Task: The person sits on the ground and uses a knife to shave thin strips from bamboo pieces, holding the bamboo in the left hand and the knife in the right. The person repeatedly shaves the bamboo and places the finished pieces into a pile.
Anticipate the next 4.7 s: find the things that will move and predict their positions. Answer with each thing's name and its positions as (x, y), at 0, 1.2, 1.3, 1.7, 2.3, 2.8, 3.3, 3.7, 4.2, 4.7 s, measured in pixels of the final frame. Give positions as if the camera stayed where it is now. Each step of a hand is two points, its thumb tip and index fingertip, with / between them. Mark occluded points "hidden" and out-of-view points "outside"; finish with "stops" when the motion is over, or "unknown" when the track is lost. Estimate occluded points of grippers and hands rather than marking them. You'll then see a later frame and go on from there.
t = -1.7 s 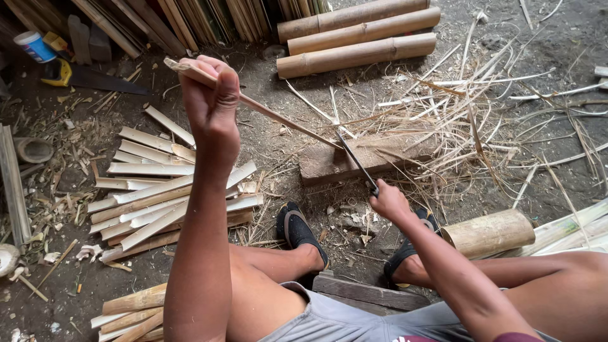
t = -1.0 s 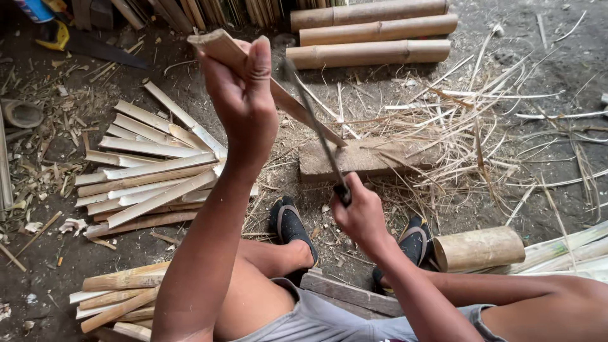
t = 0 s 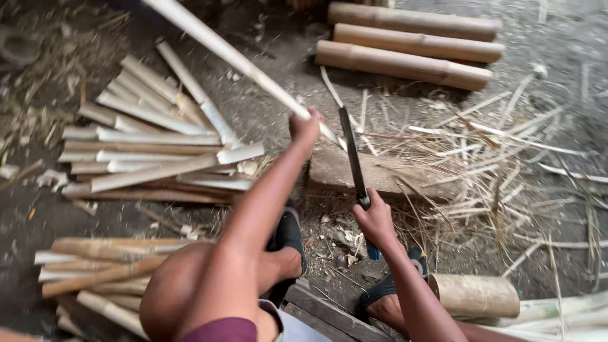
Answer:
long knife with dark blade: (354, 163) (169, 202) (173, 191) (247, 171) (362, 183) (339, 184) (318, 180) (315, 171) (303, 162) (313, 164)
split bamboo slat: (249, 70) (113, 286) (113, 286) (113, 286) hidden hidden hidden hidden hidden hidden
split bamboo slat with pale inside: (176, 168) (176, 168) (179, 182) (132, 166) (319, 116) (310, 179) (289, 172) (295, 170) (282, 167) (274, 151)
left hand: (314, 109)/(312, 109) (151, 194)/(141, 210) (147, 178)/(141, 209) (184, 153)/(173, 160) (308, 35)/(302, 37) (304, 200)/(304, 192) (266, 186)/(265, 175) (276, 183)/(273, 169) (255, 178)/(249, 171) (251, 147)/(246, 129)
right hand: (358, 206)/(364, 202) (199, 235)/(206, 222) (202, 228)/(213, 222) (266, 209)/(276, 201) (367, 225)/(374, 215) (345, 255)/(355, 245) (335, 256)/(347, 247) (337, 251)/(347, 242) (333, 257)/(344, 248) (335, 237)/(343, 230)

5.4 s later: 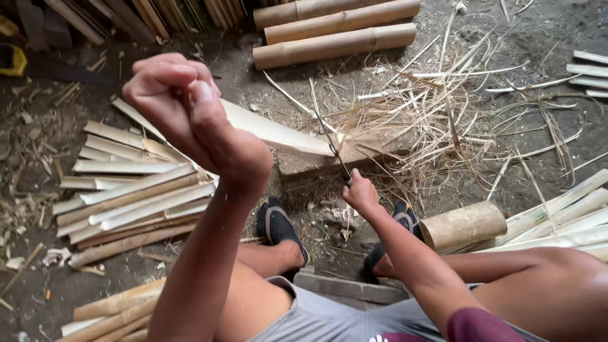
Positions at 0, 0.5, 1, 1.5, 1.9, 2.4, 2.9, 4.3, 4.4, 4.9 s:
long knife with dark blade: (337, 155) (348, 168) (348, 167) (286, 157) (281, 149) (275, 165) (267, 160) (287, 143) (266, 151) (313, 165)
split bamboo slat with pale inside: (249, 123) (237, 137) (242, 177) (254, 201) (244, 185) (222, 172) (223, 159) (249, 165) (248, 167) (234, 155)
left hand: (201, 99)/(190, 82) (151, 86)/(158, 78) (192, 151)/(194, 141) (231, 200)/(222, 199) (216, 175)/(209, 173) (172, 159)/(172, 142) (139, 154)/(158, 153) (164, 146)/(219, 165) (163, 144)/(216, 163) (138, 123)/(191, 140)
right hand: (345, 190)/(351, 183) (362, 193)/(366, 183) (357, 201)/(364, 192) (316, 226)/(322, 216) (310, 216)/(316, 204) (311, 208)/(314, 196) (309, 204)/(315, 193) (315, 215)/(322, 205) (315, 213)/(321, 205) (324, 198)/(329, 192)

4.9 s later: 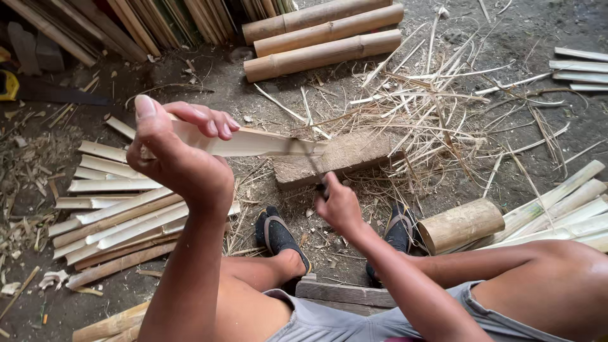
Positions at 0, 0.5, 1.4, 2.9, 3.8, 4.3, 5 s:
long knife with dark blade: (311, 161) (314, 160) (317, 146) (312, 144) (305, 138) (317, 142) (331, 153)
split bamboo slat with pale inside: (236, 143) (229, 139) (241, 138) (255, 115) (259, 119) (258, 112) (239, 110)
left hand: (144, 111)/(193, 130) (135, 91)/(183, 117) (179, 100)/(210, 136) (228, 84)/(212, 90) (245, 86)/(218, 85) (238, 73)/(215, 74) (207, 59)/(189, 65)
right hand: (322, 194)/(327, 189) (325, 193)/(331, 183) (342, 194)/(346, 187) (332, 197)/(338, 186) (334, 197)/(340, 190) (337, 194)/(341, 188) (352, 194)/(352, 185)

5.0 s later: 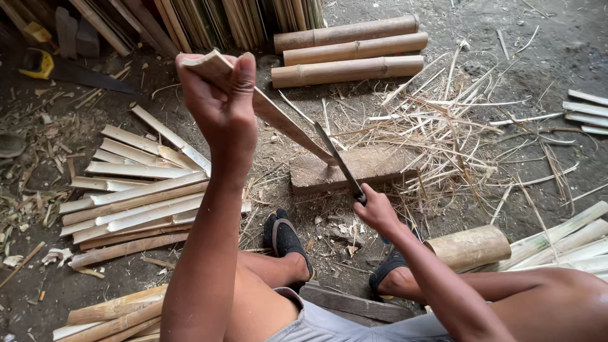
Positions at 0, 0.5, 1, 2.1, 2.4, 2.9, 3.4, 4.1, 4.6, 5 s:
long knife with dark blade: (341, 163) (353, 172) (389, 165) (309, 159) (318, 161) (332, 163) (325, 160) (315, 168) (357, 175) (308, 156)
split bamboo slat with pale inside: (268, 112) (304, 101) (310, 122) (251, 135) (248, 133) (245, 129) (250, 126) (255, 135) (254, 119) (266, 132)
left hand: (245, 61)/(226, 66) (210, 83)/(255, 85) (319, 133)/(313, 128) (187, 92)/(205, 110) (175, 91)/(195, 108) (162, 79)/(185, 101) (179, 79)/(197, 105) (188, 92)/(199, 113) (160, 75)/(213, 74) (202, 83)/(228, 109)
right hand: (359, 206)/(360, 197) (368, 207)/(372, 200) (383, 208)/(393, 202) (328, 216)/(333, 208) (329, 201)/(339, 191) (340, 196)/(344, 189) (342, 205)/(344, 197) (330, 203)/(333, 195) (363, 210)/(372, 201) (326, 206)/(332, 197)

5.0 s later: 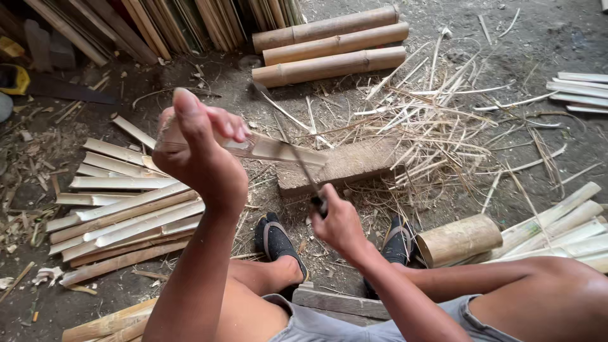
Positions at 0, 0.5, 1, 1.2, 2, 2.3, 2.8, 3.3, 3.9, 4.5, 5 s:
long knife with dark blade: (300, 161) (283, 157) (305, 168) (329, 170) (338, 179) (307, 140) (310, 147) (319, 159) (353, 155) (205, 236) (180, 242)
split bamboo slat with pale inside: (252, 145) (255, 145) (248, 144) (247, 142) (247, 123) (266, 114) (269, 122) (249, 120) (237, 103) (172, 271) (140, 333)
left hand: (182, 101)/(212, 123) (210, 100)/(223, 137) (182, 92)/(202, 122) (186, 86)/(207, 119) (225, 88)/(217, 98) (250, 91)/(238, 97) (245, 78)/(229, 80) (197, 63)/(140, 62) (269, 99)/(272, 106) (214, 264)/(213, 271) (179, 259)/(158, 262)
right hand: (321, 210)/(327, 201) (326, 228)/(333, 219) (336, 223)/(338, 213) (342, 214)/(346, 201) (348, 210)/(351, 196) (338, 210)/(342, 205) (342, 215)/(346, 207) (340, 206)/(344, 196) (364, 191)/(368, 185) (251, 250)/(251, 239) (223, 259)/(229, 248)

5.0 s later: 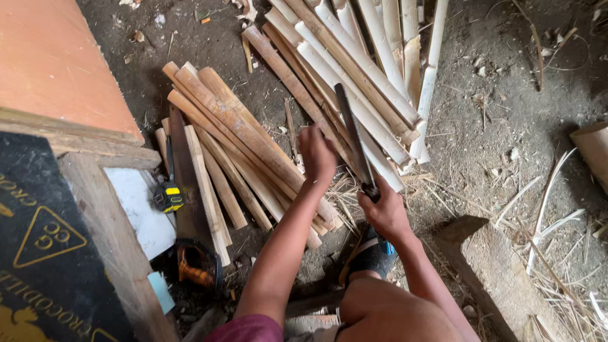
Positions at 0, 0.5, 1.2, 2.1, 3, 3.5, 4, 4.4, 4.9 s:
long knife with dark blade: (355, 141) (470, 143) outside (528, 315) (551, 321) outside outside (569, 303) (521, 298)
split bamboo slat with tan skin: (347, 65) (344, 98) outside (598, 253) (585, 271) (560, 256) (568, 250) (587, 236) (562, 210)
left hand: (326, 137)/(317, 119) (411, 145)/(421, 139) outside outside outside outside outside outside outside
right hand: (360, 197)/(369, 196) (442, 205)/(449, 210) outside (480, 332)/(488, 333) outside outside outside outside (484, 316)/(499, 320)

